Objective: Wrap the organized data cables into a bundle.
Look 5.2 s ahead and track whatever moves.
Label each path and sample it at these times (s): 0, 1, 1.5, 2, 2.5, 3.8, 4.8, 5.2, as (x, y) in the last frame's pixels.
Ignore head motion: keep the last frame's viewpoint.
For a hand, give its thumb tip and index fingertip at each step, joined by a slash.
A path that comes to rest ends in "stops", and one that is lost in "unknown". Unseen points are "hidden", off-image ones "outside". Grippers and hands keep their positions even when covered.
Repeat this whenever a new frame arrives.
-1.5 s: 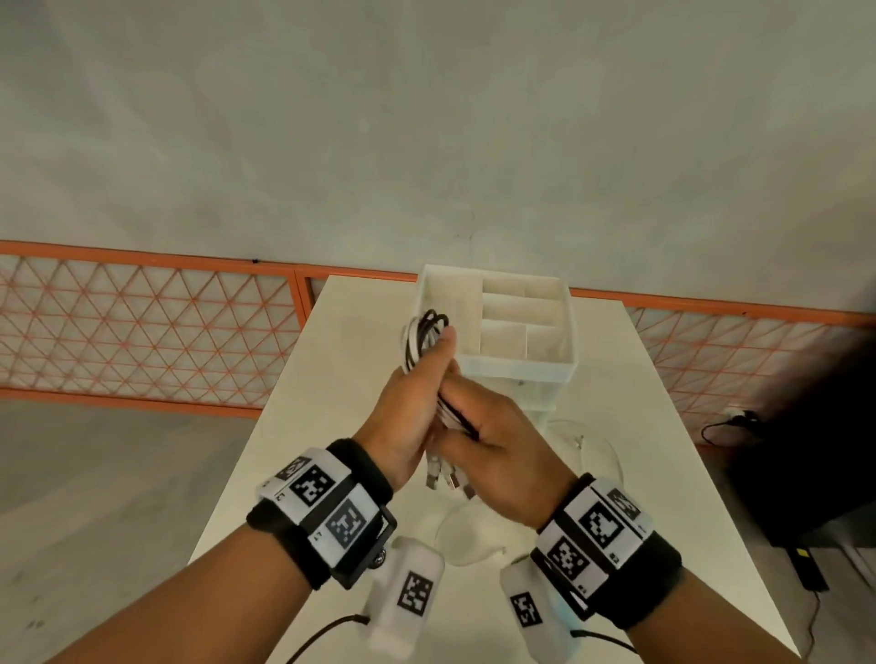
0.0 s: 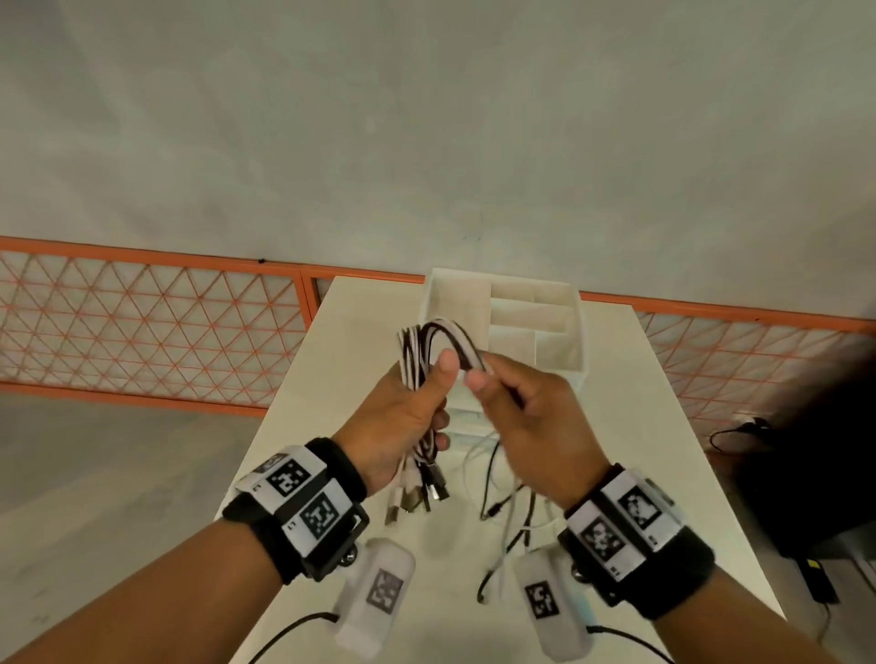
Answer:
black and white data cable bundle: (427, 397) (449, 455) (426, 379) (410, 376) (412, 376) (354, 331) (409, 367) (420, 376)
left hand: (464, 343)/(460, 384) (501, 476)/(470, 466) (440, 377)/(425, 400) (428, 359)/(437, 356) (460, 332)/(470, 340) (381, 287)/(389, 289) (439, 361)/(445, 362) (455, 375)/(457, 359)
right hand: (472, 370)/(452, 378) (499, 407)/(511, 421) (486, 366)/(495, 386) (497, 342)/(469, 319) (420, 407)/(415, 326) (496, 378)/(475, 429) (495, 353)/(471, 352) (461, 346)/(459, 326)

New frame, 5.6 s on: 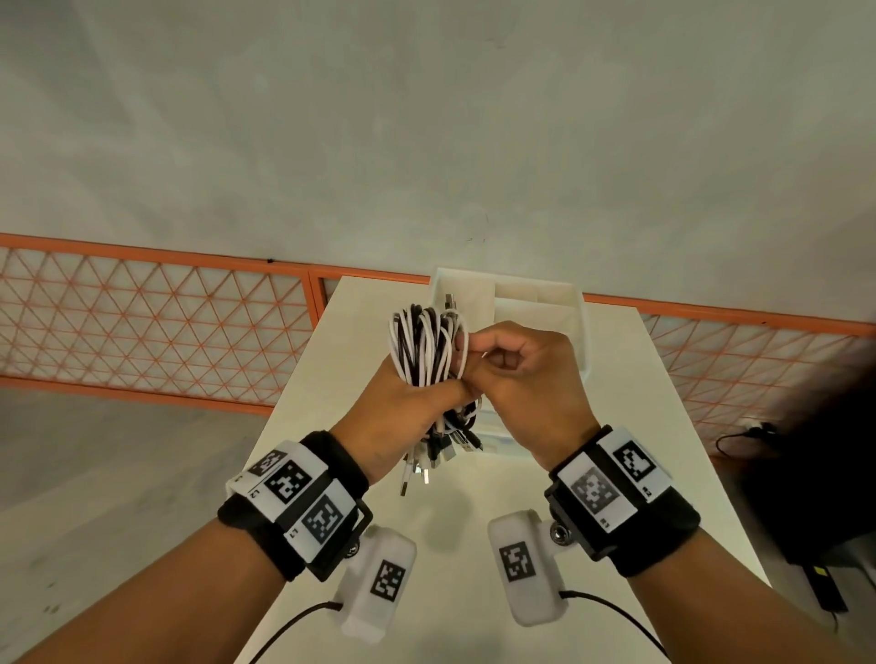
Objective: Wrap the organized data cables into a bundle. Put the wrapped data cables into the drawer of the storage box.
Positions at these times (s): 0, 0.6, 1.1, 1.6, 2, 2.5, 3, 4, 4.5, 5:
black and white data cable bundle: (431, 376) (431, 386) (439, 402) (430, 357) (431, 353) (429, 391) (434, 433) (438, 440) (445, 436) (445, 424)
left hand: (474, 384)/(487, 368) (458, 394)/(474, 372) (483, 397)/(490, 384) (466, 354)/(470, 340) (471, 357)/(470, 341) (435, 392)/(438, 365) (437, 437)/(446, 422) (456, 461)/(464, 429) (475, 408)/(476, 389) (456, 392)/(465, 378)
right hand: (459, 356)/(451, 346) (461, 327)/(455, 291) (446, 371)/(459, 339) (415, 438)/(433, 330) (420, 409)/(435, 326) (436, 437)/(422, 348) (422, 498)/(418, 418) (422, 496)/(420, 388) (445, 478)/(436, 422) (437, 458)/(443, 394)

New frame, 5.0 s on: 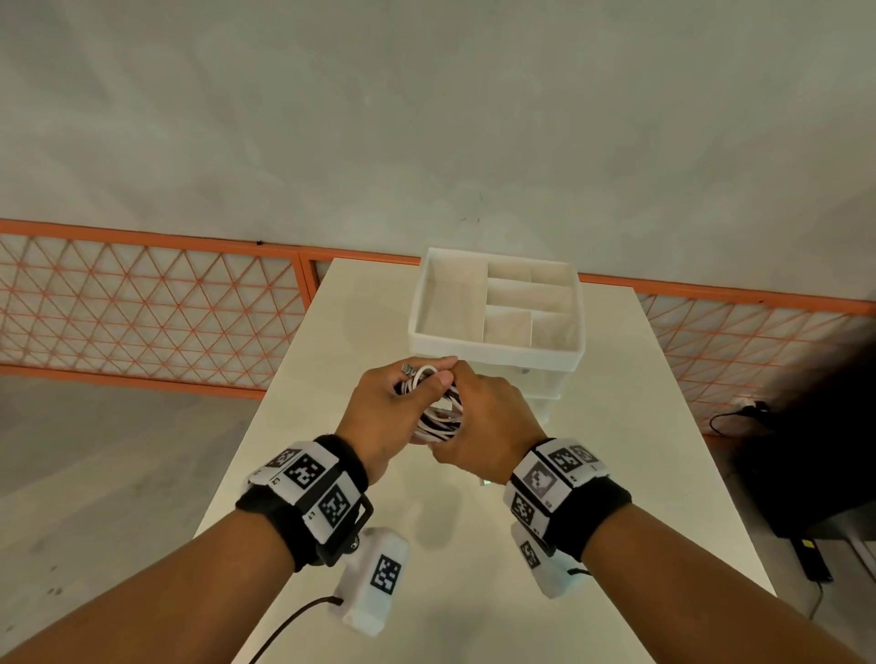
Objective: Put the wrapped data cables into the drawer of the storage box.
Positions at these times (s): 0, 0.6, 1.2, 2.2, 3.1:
black and white data cable bundle: (435, 407) (507, 415) (516, 432) (463, 428) (477, 433)
clear plastic storage box drawer: hidden (474, 415) (474, 416) (478, 435) (478, 435)
left hand: (445, 374)/(455, 361) (454, 404)/(453, 407) (487, 430)/(484, 443) (446, 446)/(441, 427) (461, 439)/(470, 425)
right hand: (428, 442)/(434, 376) (502, 454)/(513, 404) (510, 473)/(517, 419) (477, 462)/(461, 404) (479, 479)/(480, 454)

